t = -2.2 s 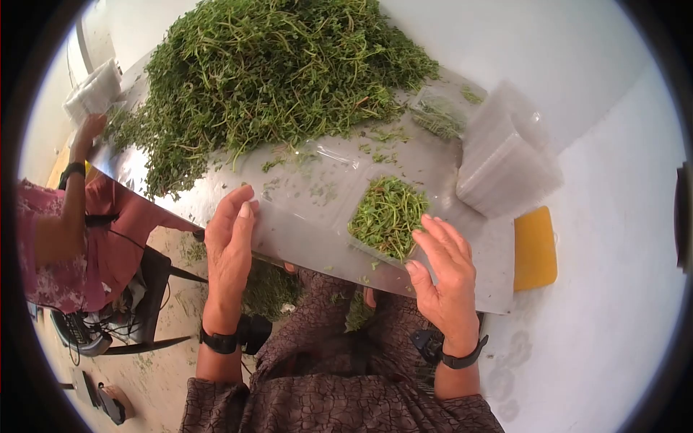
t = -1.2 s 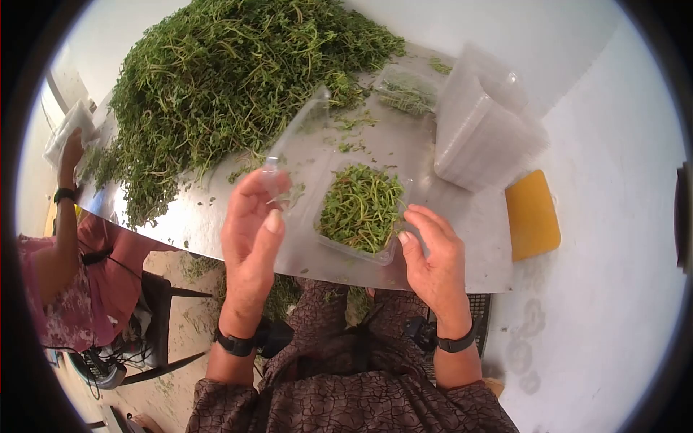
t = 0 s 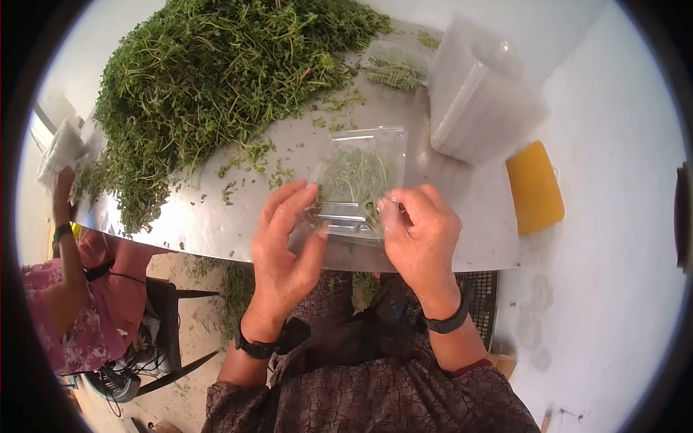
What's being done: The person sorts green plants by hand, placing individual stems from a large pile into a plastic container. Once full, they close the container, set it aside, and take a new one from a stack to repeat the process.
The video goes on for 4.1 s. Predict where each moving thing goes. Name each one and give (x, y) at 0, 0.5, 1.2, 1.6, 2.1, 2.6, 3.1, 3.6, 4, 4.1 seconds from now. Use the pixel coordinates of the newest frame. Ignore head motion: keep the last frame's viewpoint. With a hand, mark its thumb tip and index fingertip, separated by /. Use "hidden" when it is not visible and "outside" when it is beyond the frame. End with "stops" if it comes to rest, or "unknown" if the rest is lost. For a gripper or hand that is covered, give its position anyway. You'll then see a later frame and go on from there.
clear plastic container filled with greens: (357, 184) (362, 200) (366, 202) (360, 205) (364, 228) (353, 294) (337, 335) (347, 351) stops
left hand: (320, 229)/(312, 189) (330, 256)/(330, 212) (355, 269)/(349, 224) (349, 274)/(350, 241) (300, 213)/(299, 194) (300, 280)/(303, 274) (289, 326)/(288, 313) (308, 358)/(298, 344) stops
right hand: (389, 204)/(394, 204) (418, 224)/(403, 204) (418, 244)/(412, 225) (425, 217)/(414, 217) (433, 220)/(423, 219) (425, 270)/(415, 265) (399, 323)/(394, 316) (399, 347)/(401, 332) (399, 352)/(402, 340) (401, 351)/(404, 342)

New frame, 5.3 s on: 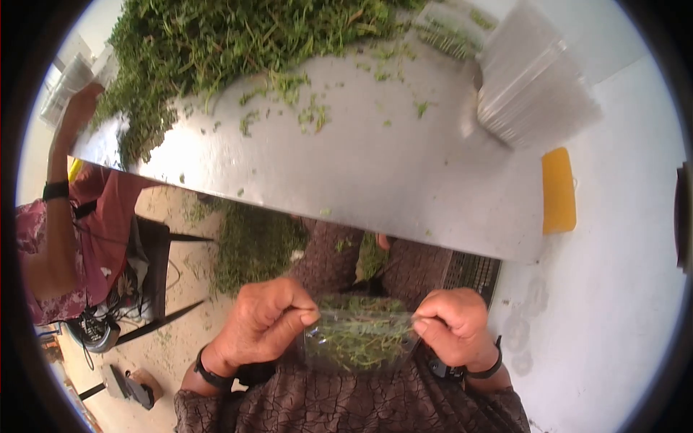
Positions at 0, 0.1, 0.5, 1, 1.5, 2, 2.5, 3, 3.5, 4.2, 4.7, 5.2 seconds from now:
clear plastic container filled with greens: (361, 333) (359, 333) (358, 335) (358, 339) (350, 339) (370, 288) (443, 108) (440, 48) stops
left hand: (313, 316)/(307, 318) (313, 315)/(305, 315) (307, 319)/(298, 319) (307, 326)/(302, 324) (312, 320)/(305, 317) (271, 264)/(276, 229) (258, 191)/(264, 176) (256, 178)/(261, 166) (263, 172)/(266, 156) (264, 178)/(266, 158) stops
right hand: (413, 323)/(422, 324) (411, 322)/(421, 323) (415, 319)/(417, 312) (428, 328)/(415, 323) (420, 322)/(412, 318) (447, 281)/(439, 274) (498, 133)/(489, 131) (447, 125)/(452, 100) (428, 121)/(439, 85) (571, 317)/(577, 294) (587, 389)/(596, 373) outside/(416, 431)

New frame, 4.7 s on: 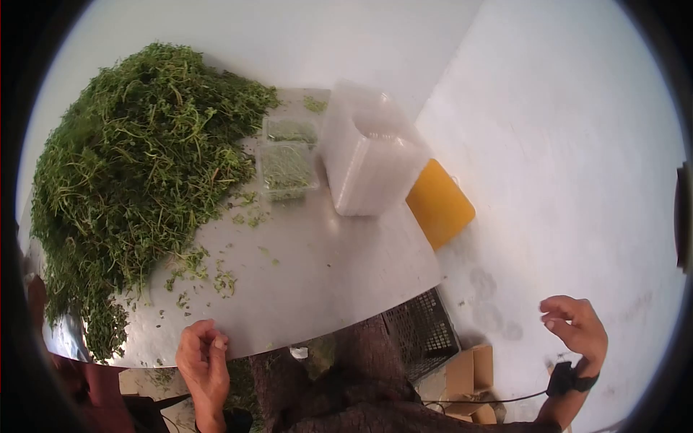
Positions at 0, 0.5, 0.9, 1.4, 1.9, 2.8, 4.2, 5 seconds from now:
right hand: (549, 322)/(548, 307) outside outside outside (430, 408)/(432, 415) (429, 395)/(428, 398) (435, 272)/(432, 258) (385, 145)/(384, 150)

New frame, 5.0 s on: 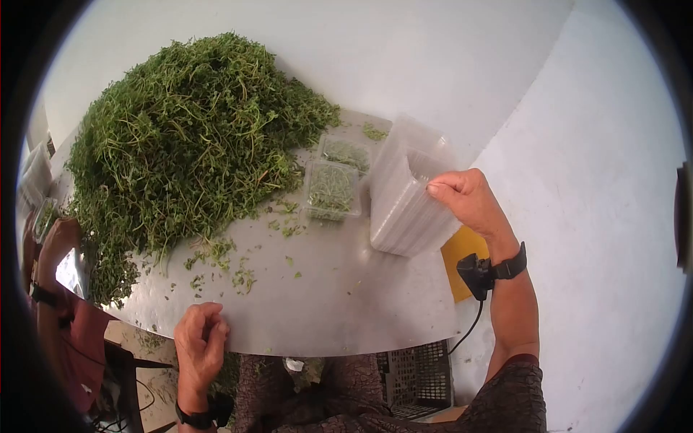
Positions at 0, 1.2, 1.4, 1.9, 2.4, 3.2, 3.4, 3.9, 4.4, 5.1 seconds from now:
left hand: (218, 326)/(216, 310) (219, 324)/(218, 311) (230, 327)/(230, 313) (261, 399)/(260, 384) (330, 317)/(338, 291) (416, 174)/(416, 148) (414, 169)/(410, 157) (409, 160)/(407, 153) (408, 161)/(409, 152) (415, 168)/(413, 152)
right hand: (432, 190)/(430, 195) (444, 183)/(443, 189) (444, 181)/(444, 185) (439, 171)/(445, 179) (448, 175)/(443, 181) (447, 171)/(444, 177) (444, 175)/(443, 181) (443, 172)/(439, 177) stops

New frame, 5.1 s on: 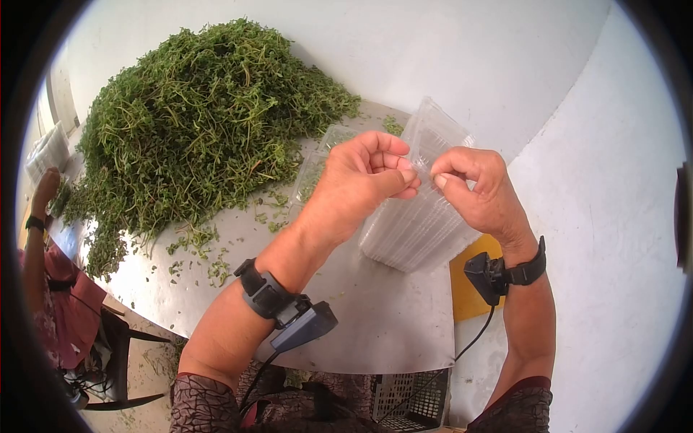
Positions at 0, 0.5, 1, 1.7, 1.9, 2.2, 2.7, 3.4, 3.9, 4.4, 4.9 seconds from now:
empty clear plastic clamshell container: hidden hidden (434, 167) (452, 125) (372, 159) (244, 223) (213, 275) (207, 292) (209, 299) (210, 300) (217, 293)
empty clear plastic clamshell container: hidden hidden (434, 163) (443, 121) (381, 146) (292, 191) (264, 242) (271, 251) (276, 257) (277, 263) (276, 257)
left hand: (408, 168)/(410, 149) (409, 169)/(405, 156) (410, 167)/(406, 160) (346, 130)/(409, 153) (211, 175)/(375, 170) (145, 259)/(280, 222) (159, 278)/(250, 255) (179, 325)/(253, 274) (193, 341)/(251, 280) (197, 346)/(251, 286) (196, 351)/(252, 280)

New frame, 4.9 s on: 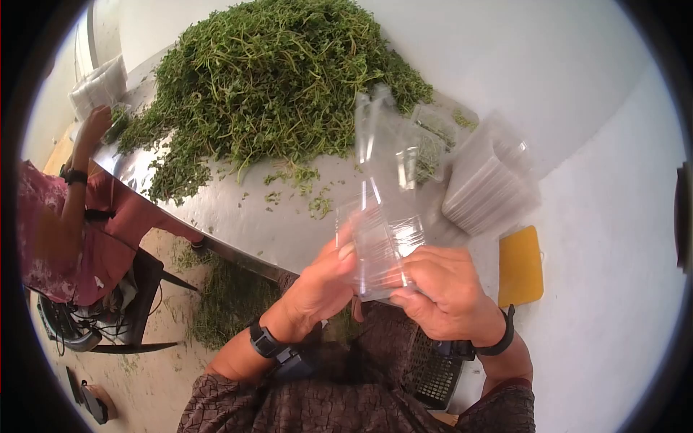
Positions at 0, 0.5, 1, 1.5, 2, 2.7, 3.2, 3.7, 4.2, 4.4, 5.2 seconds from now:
empty clear plastic clamshell container: (370, 206) (365, 201) (358, 197) (355, 201) (341, 199) (315, 219) (286, 203) (286, 218) (291, 213) (294, 229) (292, 206)
empty clear plastic clamshell container: (390, 197) (500, 143) (516, 136) (506, 144) (507, 157) stops
left hand: (351, 253)/(374, 210) (302, 221)/(364, 204) (290, 217)/(356, 205) (292, 217)/(357, 207) (282, 213)/(348, 200) (258, 250)/(290, 206) (256, 227)/(264, 221) (268, 258)/(255, 231) (265, 236)/(254, 201) (271, 240)/(269, 223) (299, 255)/(310, 241)
right hand: (395, 293)/(400, 279) (518, 232)/(518, 231) (522, 163)/(530, 165) (507, 169)/(512, 158) (446, 251)/(466, 209) (390, 263)/(380, 259) (369, 238)/(361, 235) (369, 222)/(362, 217) (369, 229)/(362, 220) (373, 227)/(367, 217) (386, 166)/(382, 146)

